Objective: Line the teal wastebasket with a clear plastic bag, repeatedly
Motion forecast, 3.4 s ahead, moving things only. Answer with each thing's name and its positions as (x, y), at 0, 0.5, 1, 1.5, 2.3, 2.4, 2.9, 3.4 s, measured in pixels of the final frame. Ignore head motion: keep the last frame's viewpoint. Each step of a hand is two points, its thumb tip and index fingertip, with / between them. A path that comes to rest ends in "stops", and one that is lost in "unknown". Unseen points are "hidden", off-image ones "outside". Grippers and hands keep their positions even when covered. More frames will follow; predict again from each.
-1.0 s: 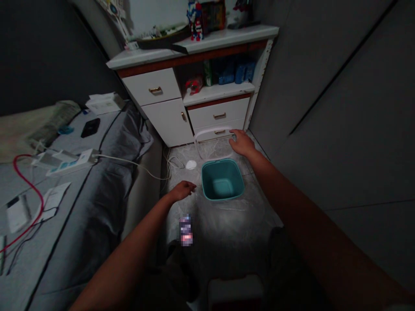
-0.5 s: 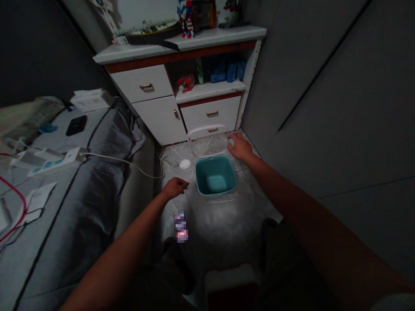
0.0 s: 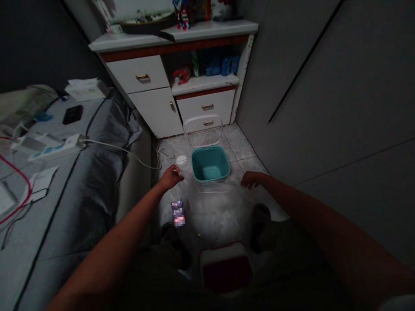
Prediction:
clear plastic bag: (213, 197) (212, 178) (213, 188) (215, 202) (210, 144) (210, 145) (214, 158) (213, 165)
left hand: (186, 179)/(179, 172) (173, 142)/(169, 142) unknown
right hand: (239, 187)/(243, 186) (241, 136)/(243, 132) unknown

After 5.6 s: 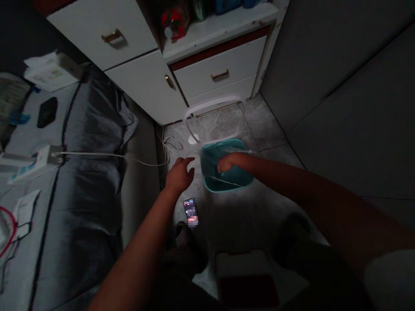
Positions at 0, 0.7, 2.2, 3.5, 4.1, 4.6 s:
left hand: (192, 169)/(194, 159) (199, 174)/(207, 168) (202, 194)/(204, 193) (198, 165)/(195, 160) (197, 152)/(197, 154) (197, 147)/(196, 149)
right hand: (223, 168)/(219, 171) (253, 176)/(247, 172) (260, 182)/(260, 182) (247, 173)/(239, 167) (248, 146)/(248, 147) (246, 138)/(247, 140)

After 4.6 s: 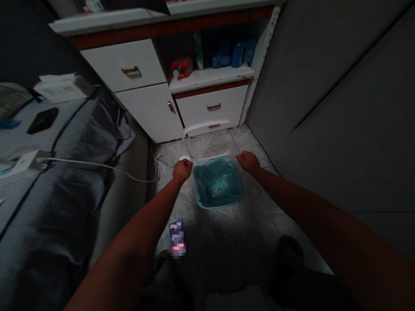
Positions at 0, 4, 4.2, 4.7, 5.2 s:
clear plastic bag: (218, 182) (220, 180) (220, 185) (216, 190) (216, 187)
white wastebasket rim ring: (209, 139) (220, 179) (219, 183) stops
left hand: (191, 161)/(191, 164) (208, 213)/(215, 209) (211, 222)/(219, 212) (197, 236)/(200, 232) (193, 215)/(194, 212)

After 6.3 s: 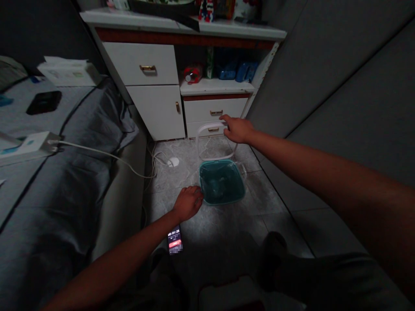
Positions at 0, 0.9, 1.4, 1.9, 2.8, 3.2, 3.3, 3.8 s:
white wastebasket rim ring: (217, 141) (219, 142) (219, 142) (219, 142) (219, 142) (220, 146) (224, 156) (221, 180)
left hand: (202, 198)/(204, 197) (200, 166)/(199, 165) (199, 165)/(198, 167) (199, 164)/(197, 166) (195, 154)/(196, 154) (196, 148)/(199, 151) (199, 156)/(200, 158) (204, 191)/(202, 175)
right hand: (224, 131)/(221, 118) (238, 162)/(236, 161) (237, 160)/(240, 162) (237, 161)/(240, 164) unknown

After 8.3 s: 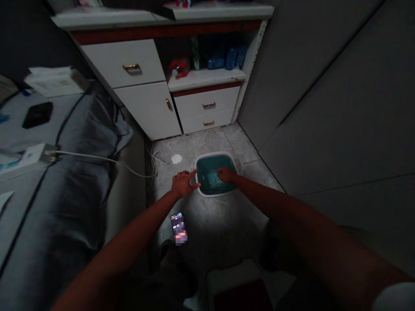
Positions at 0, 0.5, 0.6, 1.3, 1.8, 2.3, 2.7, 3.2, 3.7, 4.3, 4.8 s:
white wastebasket rim ring: (217, 174) (220, 176) (220, 176) (220, 176) (220, 176) (218, 174) (217, 174) (217, 156) (215, 138) (210, 136) (210, 136)
left hand: (199, 183)/(196, 170) (199, 190)/(194, 195) (203, 188)/(200, 191) (201, 148)/(183, 114) (195, 149)/(189, 151) (200, 200)/(198, 199) (200, 213)/(197, 211) (203, 211)/(202, 198) (202, 207)/(201, 191) (202, 205)/(202, 192) (193, 185)/(192, 179)
right hand: (218, 176)/(214, 176) (248, 193)/(255, 195) (248, 187)/(253, 188) (250, 143)/(259, 112) (237, 164)/(234, 156) (234, 198)/(227, 192) (234, 196)/(227, 190) (234, 155)/(233, 150) (235, 142)/(231, 128) (232, 146)/(231, 127) (235, 159)/(232, 158)

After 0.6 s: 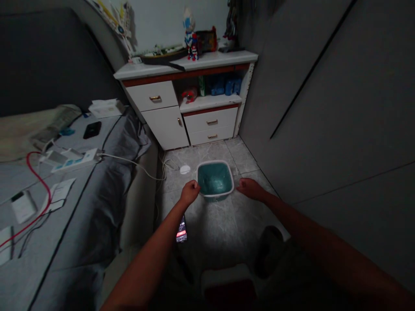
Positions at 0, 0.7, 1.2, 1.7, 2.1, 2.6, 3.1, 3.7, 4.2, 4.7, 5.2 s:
white wastebasket rim ring: (215, 178) (215, 178) (215, 178) (214, 179) (214, 178) (212, 162) (212, 148) stops
left hand: (199, 187)/(197, 189) (197, 154)/(186, 130) (192, 154)/(188, 155) (196, 195)/(194, 194) (196, 206)/(193, 204) (199, 206)/(200, 197) (199, 204)/(200, 192) (199, 202)/(201, 193) (193, 186)/(193, 182) (194, 183)/(194, 184) (186, 177)/(189, 178)
right hand: (237, 189)/(241, 190) (235, 151)/(241, 130) (228, 169)/(226, 162) (227, 199)/(222, 195) (227, 197)/(222, 193) (225, 161)/(225, 158) (227, 151)/(224, 140) (226, 155)/(225, 140) (230, 167)/(228, 165) (231, 173)/(230, 174) (234, 168)/(230, 167)

